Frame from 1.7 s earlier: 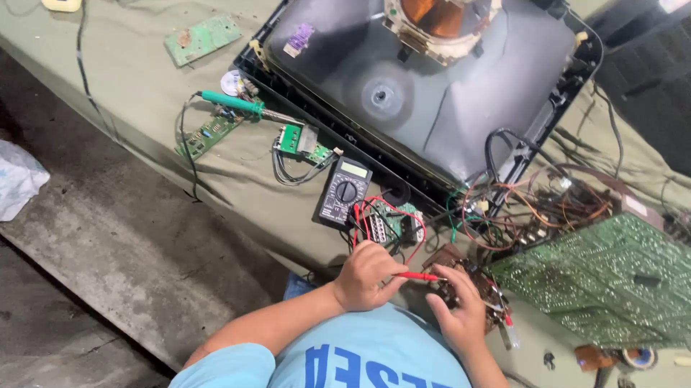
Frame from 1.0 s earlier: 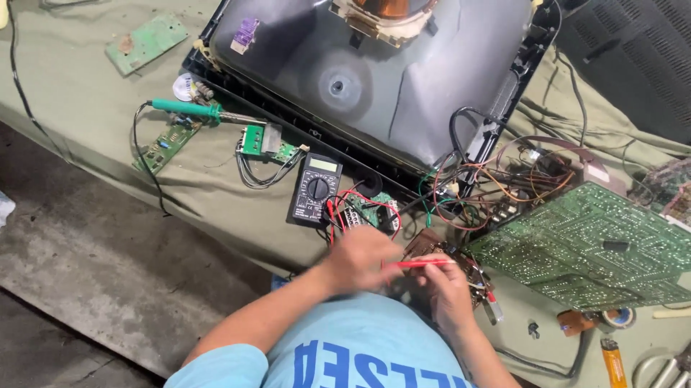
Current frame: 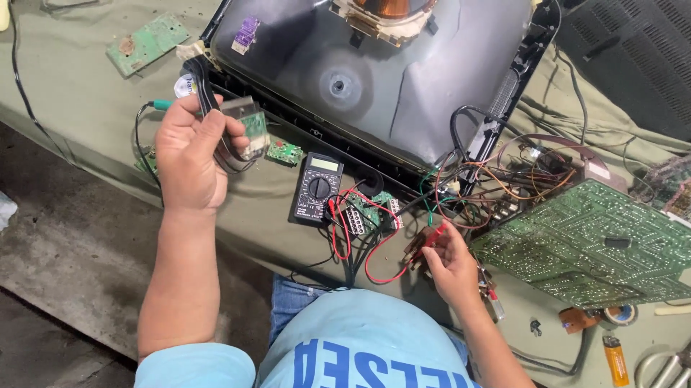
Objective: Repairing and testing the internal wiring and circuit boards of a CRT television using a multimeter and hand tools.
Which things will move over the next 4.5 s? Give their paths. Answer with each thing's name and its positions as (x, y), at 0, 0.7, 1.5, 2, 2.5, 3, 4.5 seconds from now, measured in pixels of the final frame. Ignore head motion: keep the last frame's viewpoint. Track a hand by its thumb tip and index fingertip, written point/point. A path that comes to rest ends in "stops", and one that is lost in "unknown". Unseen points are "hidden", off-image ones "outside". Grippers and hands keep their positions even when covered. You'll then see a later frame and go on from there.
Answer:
small green board with heatsink and black ribbon cable: (247, 126) (373, 236) (387, 267) (389, 266) (394, 246) (395, 253) (412, 197)
left hand: (217, 112)/(215, 102) (337, 123)/(342, 99) (332, 106)/(335, 88) (320, 95)/(329, 84) (310, 93)/(321, 79) (343, 123)/(362, 103) (434, 237)/(450, 238)
right hand: (428, 249)/(446, 219) (365, 249)/(361, 241) (375, 264)/(367, 238) (377, 265)/(370, 241) (382, 256)/(381, 216) (386, 260)/(378, 229) (437, 250)/(431, 254)

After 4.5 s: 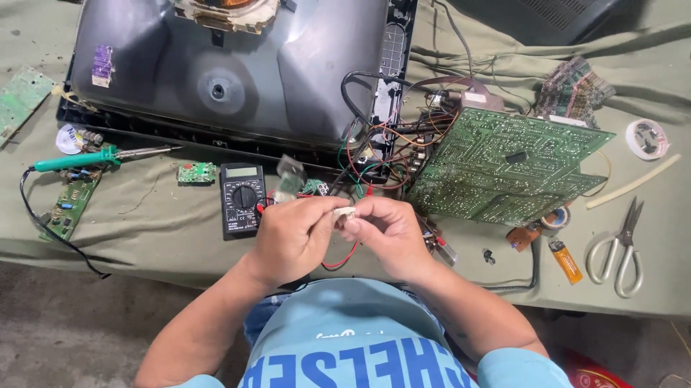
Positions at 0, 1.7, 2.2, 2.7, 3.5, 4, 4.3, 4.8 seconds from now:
small green board with heatsink and black ribbon cable: (288, 179) hidden (171, 198) (165, 183) (222, 190) (262, 195) (272, 194) (271, 178)
scissors with pale gray handles: (624, 239) (631, 238) (624, 246) (583, 237) (383, 191) (377, 182) (374, 173) (382, 157)
right hand: (345, 220)/(344, 226) (607, 262)/(621, 263) (605, 264)/(636, 269) unknown

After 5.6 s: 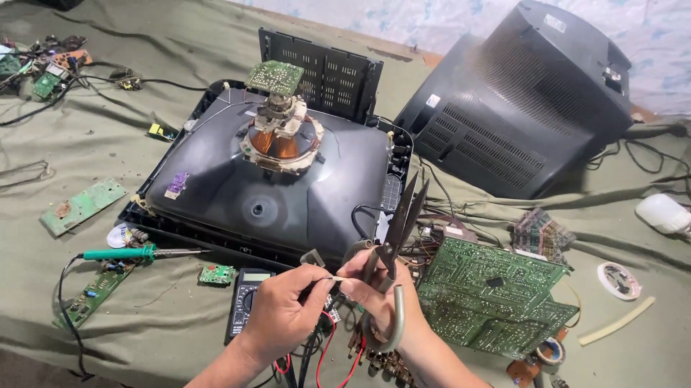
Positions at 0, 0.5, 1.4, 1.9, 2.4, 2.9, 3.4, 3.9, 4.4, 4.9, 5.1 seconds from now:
small green board with heatsink and black ribbon cable: (312, 260) (321, 262) (332, 258) hidden hidden hidden hidden hidden hidden hidden hidden
scissors with pale gray handles: (388, 257) (386, 263) (374, 284) (379, 286) (384, 291) (380, 293) (374, 291) (374, 294) stops
left hand: (327, 282)/(329, 289) (329, 279)/(333, 287) (321, 223)/(317, 249) (352, 244)/(350, 262) (360, 254)/(355, 267) (357, 258)/(354, 272) (357, 257)/(345, 278) (360, 257)/(344, 279) (359, 256)/(341, 278) (361, 266)/(348, 288) (361, 267)/(356, 294)
right hand: (340, 284)/(346, 275) (340, 283)/(347, 276) (389, 369)/(357, 285) (393, 367)/(356, 297) (403, 361)/(361, 291) (409, 359)/(354, 295) (360, 320)/(357, 320) (361, 325)/(358, 325) (358, 316)/(359, 326) (385, 339)/(353, 293) (369, 315)/(362, 320)

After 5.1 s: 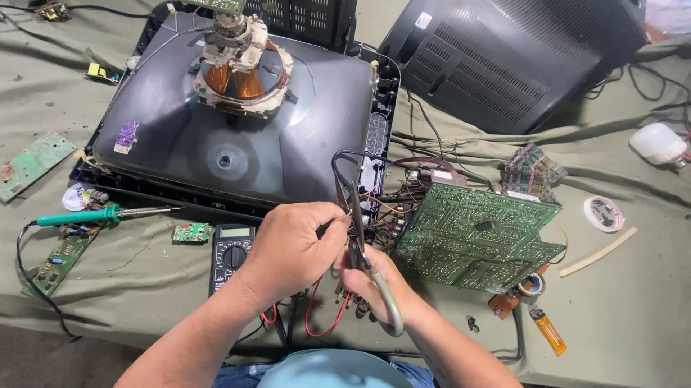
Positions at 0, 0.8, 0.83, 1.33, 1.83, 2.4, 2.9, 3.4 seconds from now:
small green board with heatsink and black ribbon cable: hidden (304, 261) (306, 260) (303, 260) (303, 270) (288, 284) (220, 254) outside
scissors with pale gray handles: (358, 246) (334, 252) (334, 251) (336, 253) (339, 258) (366, 248) (385, 283) (417, 286)
left hand: (335, 222)/(332, 251) (321, 225)/(334, 220) (321, 225)/(333, 221) (322, 228)/(334, 225) (322, 243)/(331, 238) (324, 249)/(330, 242) (210, 240)/(204, 238) outside
right hand: (347, 271)/(342, 273) (333, 283)/(329, 277) (334, 283)/(328, 278) (328, 286)/(326, 274) (324, 294)/(328, 289) (355, 291)/(349, 286) (376, 317)/(374, 314) (400, 314)/(389, 299)

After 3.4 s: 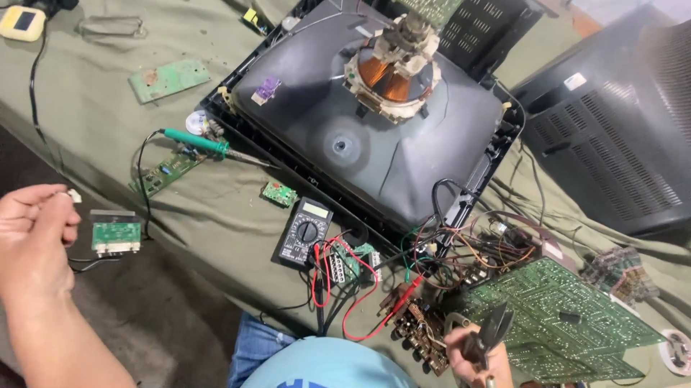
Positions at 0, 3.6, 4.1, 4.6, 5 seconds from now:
small green board with heatsink and black ribbon cable: (116, 231) (229, 296) (391, 277) (380, 265) (378, 270)
scissors with pale gray handles: (483, 345) outside stops
left hand: (63, 196)/(60, 191) (212, 251)/(213, 248) (397, 298)/(400, 301) (431, 301)/(438, 296) (427, 299)/(433, 290)
right hand: (457, 365)/(445, 343) outside (515, 387)/(510, 385) (409, 318)/(413, 309) (402, 309)/(409, 304)

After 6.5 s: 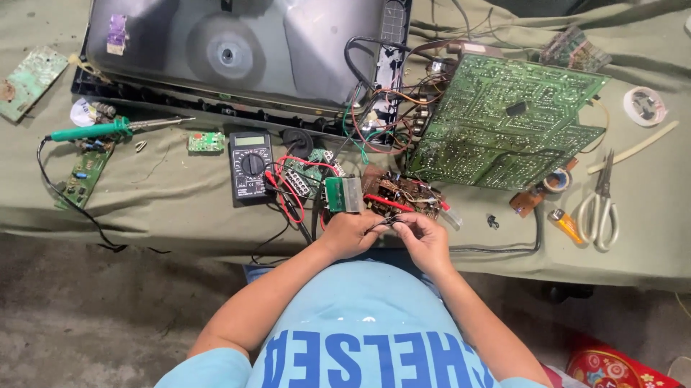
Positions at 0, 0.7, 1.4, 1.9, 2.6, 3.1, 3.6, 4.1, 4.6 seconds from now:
black rubber anode cap with cable: (298, 142) (298, 142) (292, 128) (308, 110) (316, 106) (305, 111) (295, 113) (293, 120) (293, 120)
left hand: (386, 228)/(374, 234) (380, 228)/(376, 227) (376, 231)/(366, 233) (373, 234)/(369, 233) (294, 151)/(284, 134) (262, 144)/(265, 132) (265, 162)/(266, 147) (274, 167)/(266, 154) (309, 196)/(304, 172)
right hand: (396, 224)/(397, 217) (329, 155)/(332, 143) (303, 132)/(300, 128) (319, 112)/(318, 108) (329, 108)/(330, 105) (317, 113)/(316, 110) (309, 116)/(308, 114) (364, 177)/(364, 175) (372, 179)/(371, 177)

